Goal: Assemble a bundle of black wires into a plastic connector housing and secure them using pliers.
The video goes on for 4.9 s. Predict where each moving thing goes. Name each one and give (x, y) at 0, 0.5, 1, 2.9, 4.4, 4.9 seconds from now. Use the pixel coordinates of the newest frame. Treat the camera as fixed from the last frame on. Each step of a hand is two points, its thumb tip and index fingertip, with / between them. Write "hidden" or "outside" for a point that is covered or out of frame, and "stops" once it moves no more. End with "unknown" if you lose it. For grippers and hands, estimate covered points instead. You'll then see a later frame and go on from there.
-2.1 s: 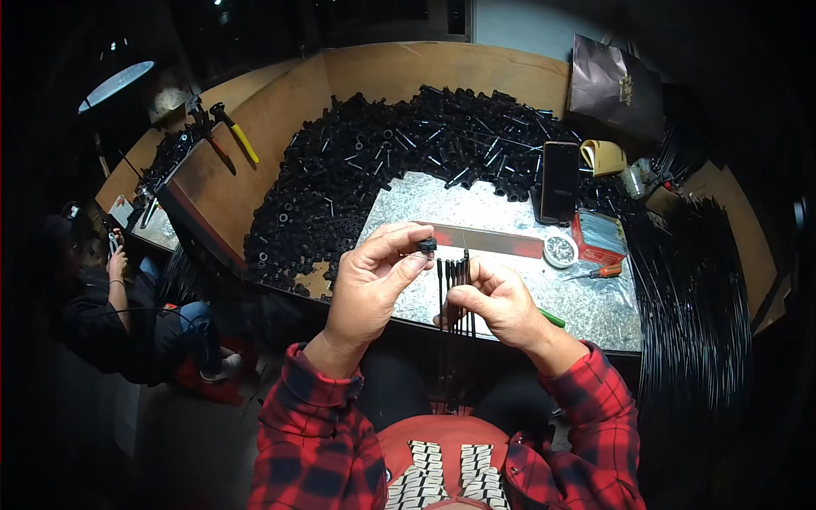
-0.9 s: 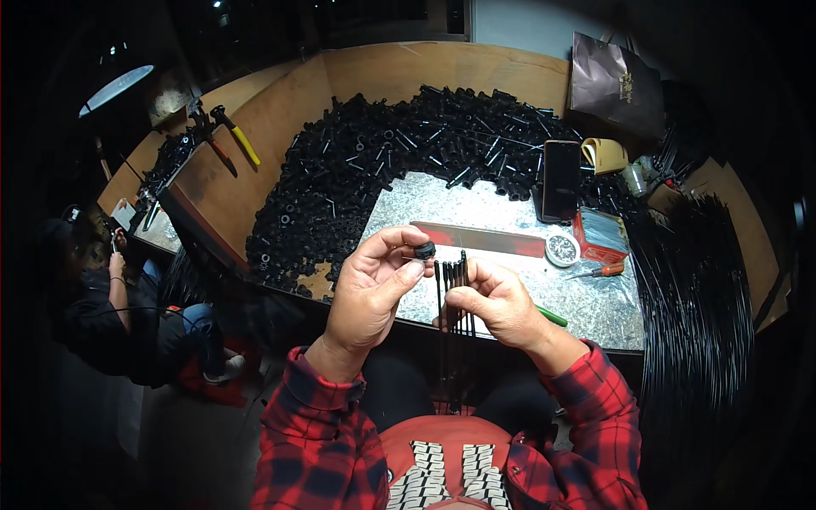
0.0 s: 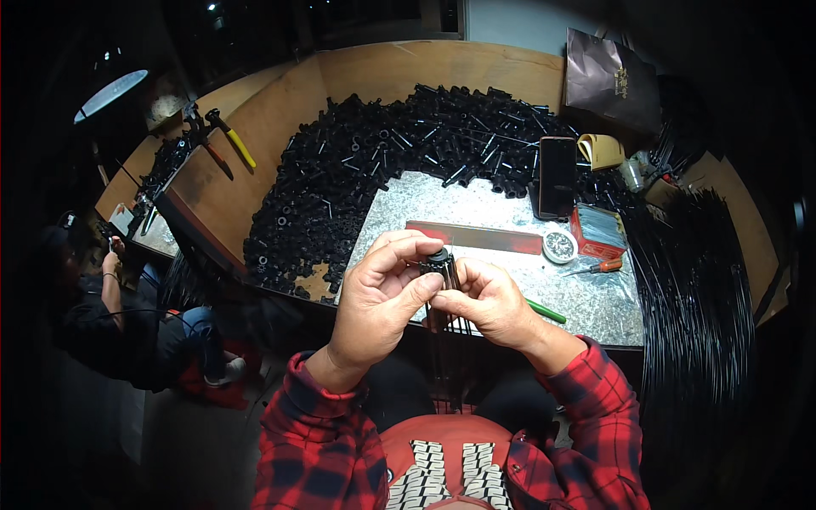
black plastic connector housing: (437, 259) (436, 258) (431, 262) (394, 262) (373, 300) (372, 304)
bundle of black wire ribs: (449, 329) (447, 329) (444, 327) (423, 319) (402, 350) hidden
left hand: (439, 283)/(440, 245) (434, 280)/(435, 246) (426, 277)/(431, 250) (407, 276)/(384, 239) (394, 293)/(381, 288) (389, 297)/(376, 284)
right hand: (438, 294)/(442, 295) (439, 296)/(438, 295) (434, 301)/(436, 298) (409, 290)/(424, 291) (395, 318)/(402, 311) (434, 330)/(446, 321)

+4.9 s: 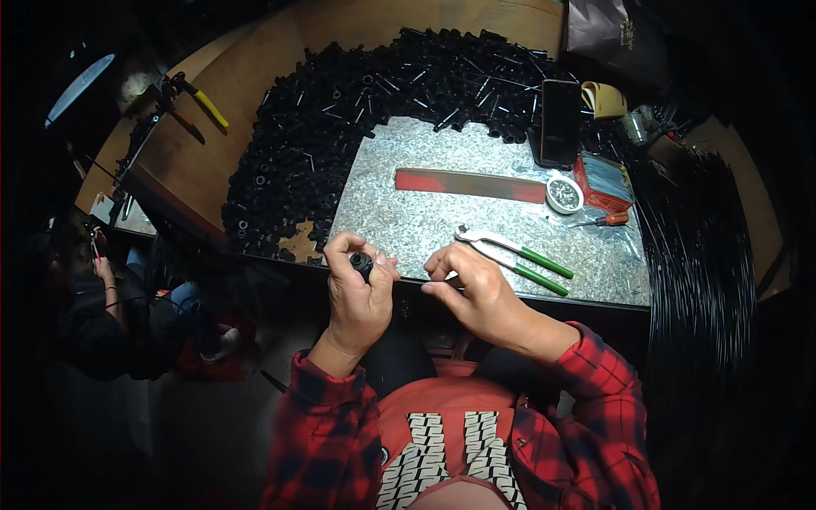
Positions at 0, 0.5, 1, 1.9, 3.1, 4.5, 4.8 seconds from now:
black plastic connector housing: (361, 264) (329, 261) (365, 280) (398, 297) (406, 319) (395, 319) (395, 337)
green-handled pliers: (513, 256) (508, 254) (503, 233) (480, 284) (471, 342) (542, 206) (550, 175)
left hand: (380, 254)/(365, 240) (353, 250)/(347, 238) (390, 272)/(378, 273) (449, 301)/(417, 280) (444, 368)/(433, 318) (439, 352)/(410, 279) (438, 389)/(409, 290)
right hand: (433, 289)/(445, 278) (504, 279)/(523, 269) (502, 268)/(527, 263) (520, 279)/(526, 270) (511, 369)/(502, 342) (561, 226)/(560, 218) (571, 192)/(577, 187)

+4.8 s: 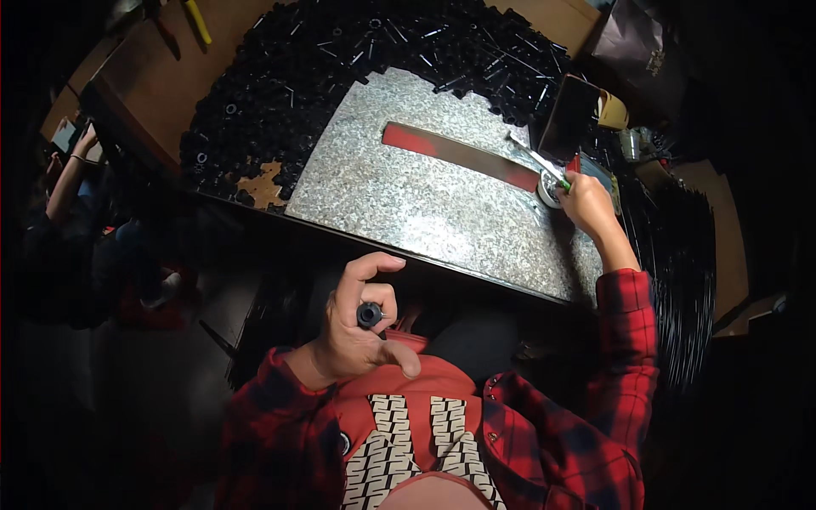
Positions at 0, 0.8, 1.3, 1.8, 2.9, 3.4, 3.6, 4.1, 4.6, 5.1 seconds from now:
black plastic connector housing: (370, 314) (380, 304) (387, 298) (390, 302) (392, 301) (388, 306) (375, 300) (337, 284) (353, 280) (364, 283)
green-handled pliers: (544, 167) (533, 158) (448, 275) (434, 284) (447, 273) (415, 332) (410, 301) (424, 277) (433, 297) (439, 298)
left hand: (415, 377)/(391, 260) (431, 350)/(398, 253) (439, 342)/(402, 243) (444, 347)/(410, 248) (442, 343)/(409, 249) (432, 321)/(406, 254) (431, 331)/(401, 255) (387, 333)/(356, 224) (418, 314)/(374, 230) (427, 325)/(382, 233)
right hand: (561, 189)/(567, 185) (531, 196)/(530, 200) (412, 308)/(409, 291) (415, 306)/(412, 291) (413, 307)/(412, 292) (409, 319)/(416, 303) (399, 319)/(413, 301) (453, 314)/(445, 266) (481, 306)/(455, 270) (490, 308)/(462, 270)

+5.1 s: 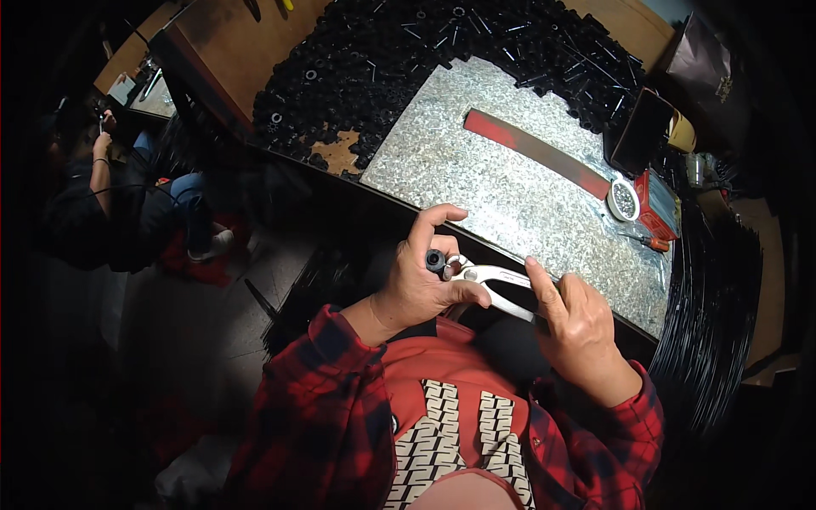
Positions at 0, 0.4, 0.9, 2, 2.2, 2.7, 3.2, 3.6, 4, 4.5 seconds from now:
black plastic connector housing: (435, 260) (426, 255) (426, 264) (423, 262) (416, 256) (229, 230) (169, 306) (239, 315) (234, 313) (245, 318)
bundle of black wire ribs: hidden hidden hidden hidden hidden (316, 258) (225, 299) (269, 330) (256, 341) hidden
green-handled pliers: (504, 287) (504, 285) (502, 298) (491, 295) (481, 290) (506, 277) (479, 262) (459, 259) (462, 246) (464, 245)
left hand: (491, 311)/(458, 214) (483, 303)/(453, 209) (481, 299)/(464, 223) (471, 287)/(464, 226) (459, 281)/(459, 223) (258, 246)/(242, 142) (179, 283)/(170, 267) (248, 307)/(244, 298) (241, 309)/(237, 301) (257, 307)/(252, 308)
right hand: (550, 306)/(532, 262) (547, 305)/(530, 258) (549, 320)/(529, 274) (539, 315)/(518, 269) (526, 314)/(507, 270) (549, 321)/(536, 254) (512, 297)/(500, 247) (494, 293)/(478, 241) (495, 285)/(476, 225) (496, 285)/(479, 230)

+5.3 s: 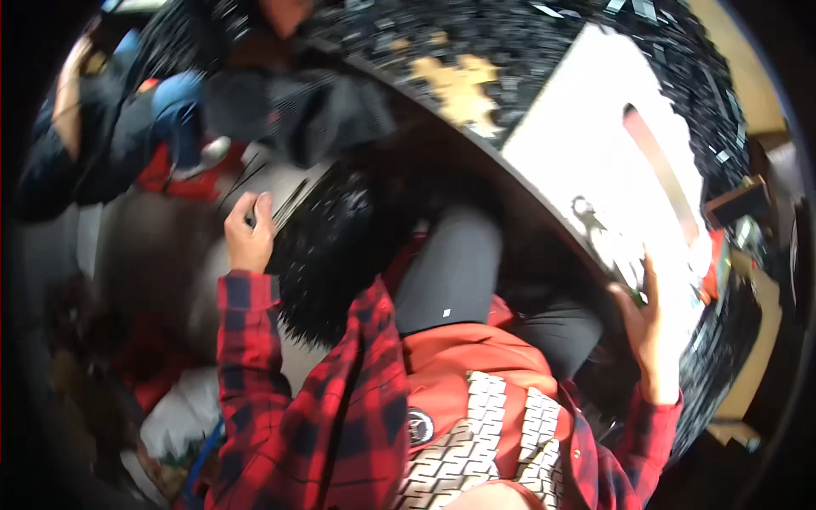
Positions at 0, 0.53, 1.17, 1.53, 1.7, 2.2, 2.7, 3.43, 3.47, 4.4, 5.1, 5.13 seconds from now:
green-handled pliers: (615, 252) (655, 262) stops
left hand: (264, 195)/(266, 211) (350, 174)/(328, 146) (393, 205)/(385, 161) (427, 221)/(427, 177) (480, 238)/(487, 215) (563, 59)/(573, 30) outside (659, 30)/outside (662, 34)/(642, 2) outside (644, 16)/outside (643, 15)/outside
right hand: (619, 288)/(645, 248) (669, 306)/(698, 288) (679, 371)/(686, 378) (681, 369)/(682, 374) (678, 378)/(680, 383) (678, 376)/(683, 379) (672, 386)/(677, 387) (669, 393)/(677, 391) (668, 393)/(676, 391) (678, 384)/(681, 387) stops

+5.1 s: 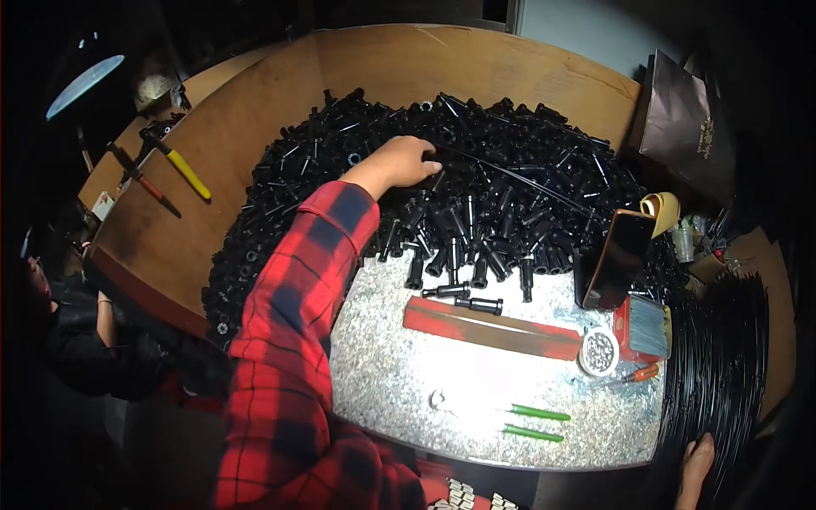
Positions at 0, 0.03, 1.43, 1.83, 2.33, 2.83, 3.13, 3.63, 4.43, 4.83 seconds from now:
bundle of black wire ribs: hidden hidden (756, 406) (782, 353) hidden (718, 344) (535, 395) (481, 348) (399, 394) (380, 421)
left hand: (435, 165)/(426, 151) (430, 167)/(422, 153) (448, 379)/(470, 343) (366, 373)/(365, 331) (389, 412)/(387, 366) (475, 441)/(419, 318) (468, 471)/(379, 261) outside/(219, 439) (482, 456)/(378, 356) (343, 331)/(315, 294)
right hand: (697, 440)/(704, 437) (698, 442)/(708, 435) (755, 417)/(763, 413) unknown

